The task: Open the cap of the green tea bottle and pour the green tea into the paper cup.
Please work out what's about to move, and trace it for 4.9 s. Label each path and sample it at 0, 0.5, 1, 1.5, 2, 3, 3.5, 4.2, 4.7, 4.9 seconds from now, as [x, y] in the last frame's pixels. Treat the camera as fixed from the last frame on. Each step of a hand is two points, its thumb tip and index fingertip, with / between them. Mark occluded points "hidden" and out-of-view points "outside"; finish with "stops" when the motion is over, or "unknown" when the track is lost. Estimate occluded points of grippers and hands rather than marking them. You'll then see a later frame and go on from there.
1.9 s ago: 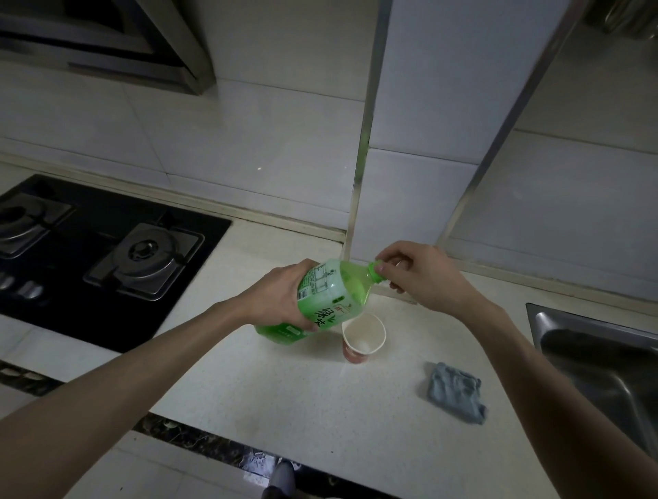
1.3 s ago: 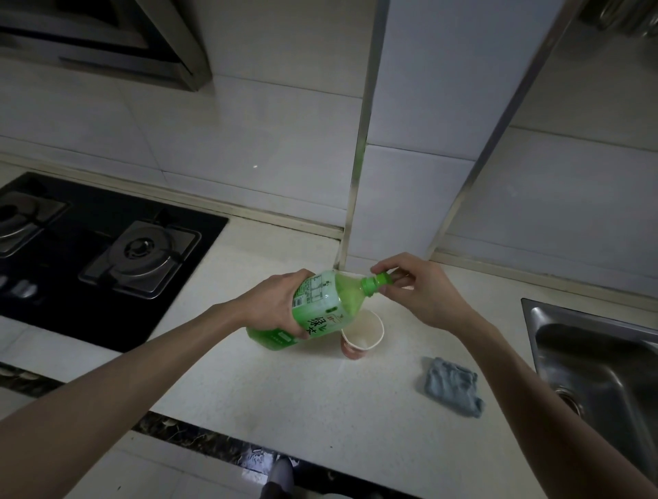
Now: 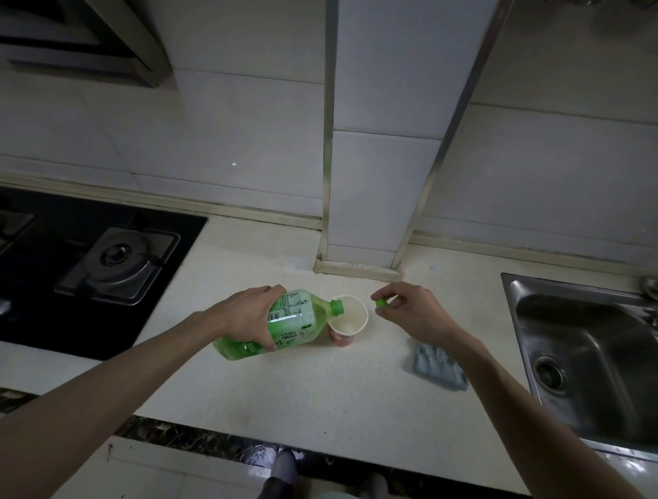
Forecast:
green tea bottle: [278, 324] [280, 325] [281, 323] [280, 319] [279, 316] [275, 317] [273, 318] [272, 315] [272, 312] [272, 308]
green bottle cap: [381, 303] [382, 309] [383, 313] [382, 312] [381, 309] [380, 312] stops
left hand: [280, 348]/[287, 300] [282, 348]/[290, 298] [283, 343]/[294, 292] [280, 339]/[292, 291] [280, 336]/[290, 286] [276, 337]/[288, 288] [274, 339]/[287, 289] [273, 337]/[286, 288] [273, 334]/[286, 285] [272, 332]/[285, 281]
right hand: [376, 305]/[371, 296] [378, 313]/[373, 301] [380, 314]/[374, 304] [380, 313]/[373, 304] [379, 311]/[373, 301] [377, 315]/[371, 305] stops

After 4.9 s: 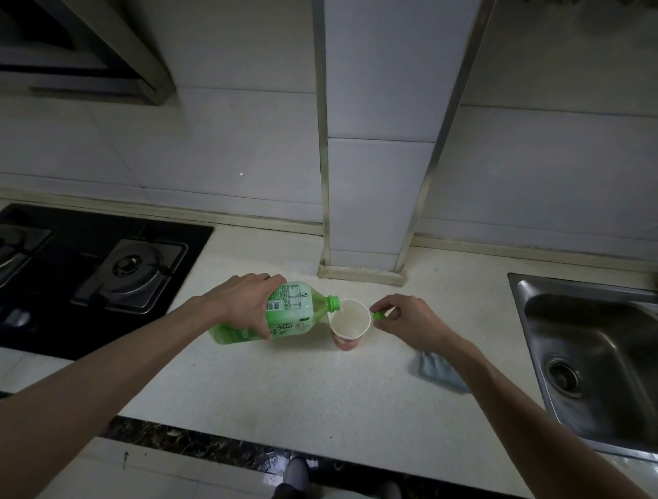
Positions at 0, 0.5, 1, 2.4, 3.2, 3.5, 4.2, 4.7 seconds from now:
green tea bottle: [273, 313] [279, 305] [295, 297] [290, 291] [292, 297] [285, 293] [279, 307] [280, 295]
green bottle cap: [378, 316] [379, 302] [353, 265] [350, 267] [355, 271] [349, 271] [338, 275] [337, 255]
left hand: [274, 336]/[286, 286] [281, 330]/[289, 278] [301, 328]/[302, 269] [293, 319]/[300, 263] [291, 325]/[306, 271] [284, 321]/[297, 267] [275, 334]/[293, 279] [276, 324]/[294, 266]
right hand: [376, 318]/[372, 308] [376, 305]/[373, 295] [354, 271]/[354, 255] [344, 258]/[365, 284] [346, 252]/[362, 287] [333, 252]/[354, 287] [330, 255]/[345, 291] [326, 237]/[345, 274]

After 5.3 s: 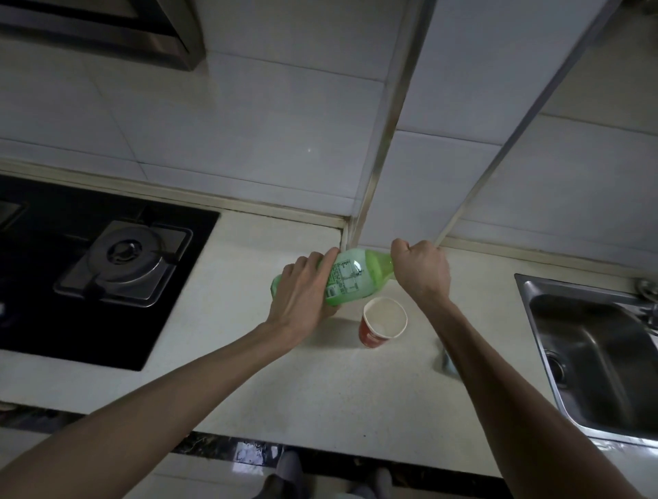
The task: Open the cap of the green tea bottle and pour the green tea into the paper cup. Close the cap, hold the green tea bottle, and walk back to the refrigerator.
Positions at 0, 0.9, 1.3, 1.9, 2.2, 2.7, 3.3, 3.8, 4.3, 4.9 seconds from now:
green tea bottle: [335, 278] [320, 274] [262, 343] outside hidden hidden hidden hidden hidden hidden
green bottle cap: [383, 232] [327, 195] [229, 232] hidden hidden hidden hidden hidden hidden hidden
left hand: [335, 306]/[334, 253] [343, 299]/[299, 254] [304, 360]/[227, 318] outside unknown
right hand: [408, 241]/[409, 267] [360, 261]/[347, 262] [322, 311]/[304, 311] outside unknown

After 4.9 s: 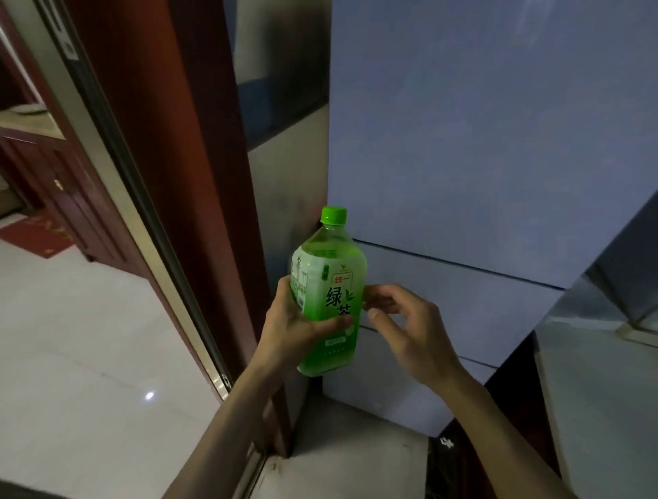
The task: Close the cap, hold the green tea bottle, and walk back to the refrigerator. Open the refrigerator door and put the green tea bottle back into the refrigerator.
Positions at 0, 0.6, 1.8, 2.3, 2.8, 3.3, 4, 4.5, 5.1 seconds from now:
green tea bottle: [328, 298] [335, 248] [326, 236] [302, 287] [286, 323] [277, 396] [345, 391] [394, 330] [490, 179]
green bottle cap: [333, 216] [331, 183] [312, 170] [283, 208] [273, 234] [271, 289] [355, 247] [406, 209] [513, 95]
upper refrigerator door: [478, 129] [478, 129] [430, 124] [431, 159] [465, 160] [544, 195] outside outside outside
left hand: [353, 322]/[311, 284] [352, 266]/[310, 255] [346, 253]/[308, 245] [319, 302]/[274, 288] [312, 341]/[267, 312] [326, 404]/[292, 349] [404, 366]/[365, 322] [432, 325]/[404, 292] [501, 187]/[470, 179]
right hand: [372, 311]/[361, 294] [351, 232]/[342, 227] [320, 189]/[328, 186] [318, 239]/[322, 240] [334, 314]/[341, 304] [397, 413]/[415, 421] [446, 370]/[461, 343] [486, 301]/[512, 324] [502, 219]/[514, 228]

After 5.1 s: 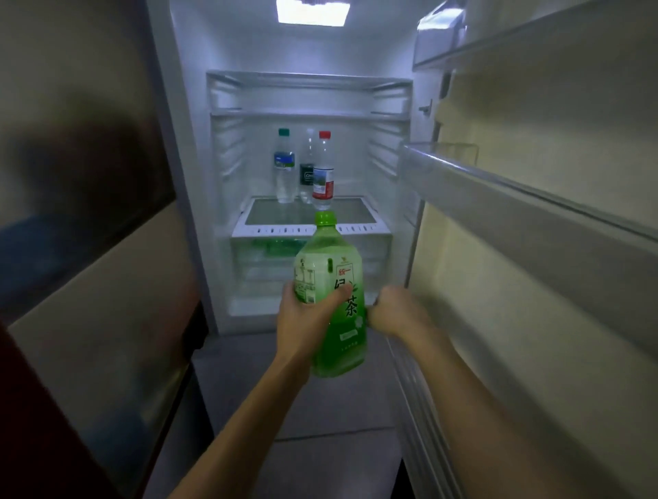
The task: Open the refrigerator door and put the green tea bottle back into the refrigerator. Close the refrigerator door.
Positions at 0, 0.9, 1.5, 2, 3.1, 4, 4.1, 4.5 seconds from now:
green tea bottle: [331, 299] [347, 178] [356, 178] [362, 179] [368, 182] stops
green bottle cap: [326, 218] [346, 127] [357, 137] [364, 138] [369, 141] stops
left hand: [349, 290]/[321, 281] [367, 172]/[337, 173] [377, 177]/[348, 181] [376, 188]/[355, 181] [357, 238]/[356, 245] [329, 416]/[321, 410] [338, 436]/[326, 425] outside
right hand: [362, 309]/[375, 314] [356, 196]/[357, 188] [357, 205]/[358, 198] [363, 209]/[366, 200] [365, 236]/[366, 240] [376, 405]/[386, 415] [380, 428]/[404, 457] outside

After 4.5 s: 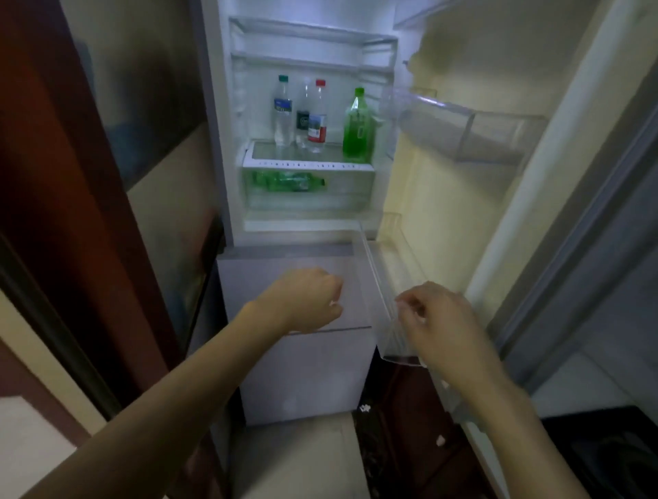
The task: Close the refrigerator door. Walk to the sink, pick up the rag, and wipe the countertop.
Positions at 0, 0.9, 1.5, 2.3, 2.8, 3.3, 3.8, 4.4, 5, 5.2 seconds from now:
upper refrigerator door: [504, 190] [498, 218] [376, 184] [291, 139] [302, 138] [310, 139] [310, 139] [310, 139] hidden hidden
left hand: [343, 299]/[332, 291] [365, 354]/[353, 342] [305, 341]/[298, 319] [228, 263]/[213, 242] [225, 244]/[208, 229] [247, 235]/[244, 230] [353, 262]/[350, 263] [562, 383]/[551, 378] outside outside
right hand: [401, 301]/[397, 310] [520, 356]/[517, 340] [350, 306]/[365, 310] [278, 236]/[273, 223] [286, 219]/[282, 212] [282, 223]/[282, 213] [419, 272]/[418, 277] outside outside outside

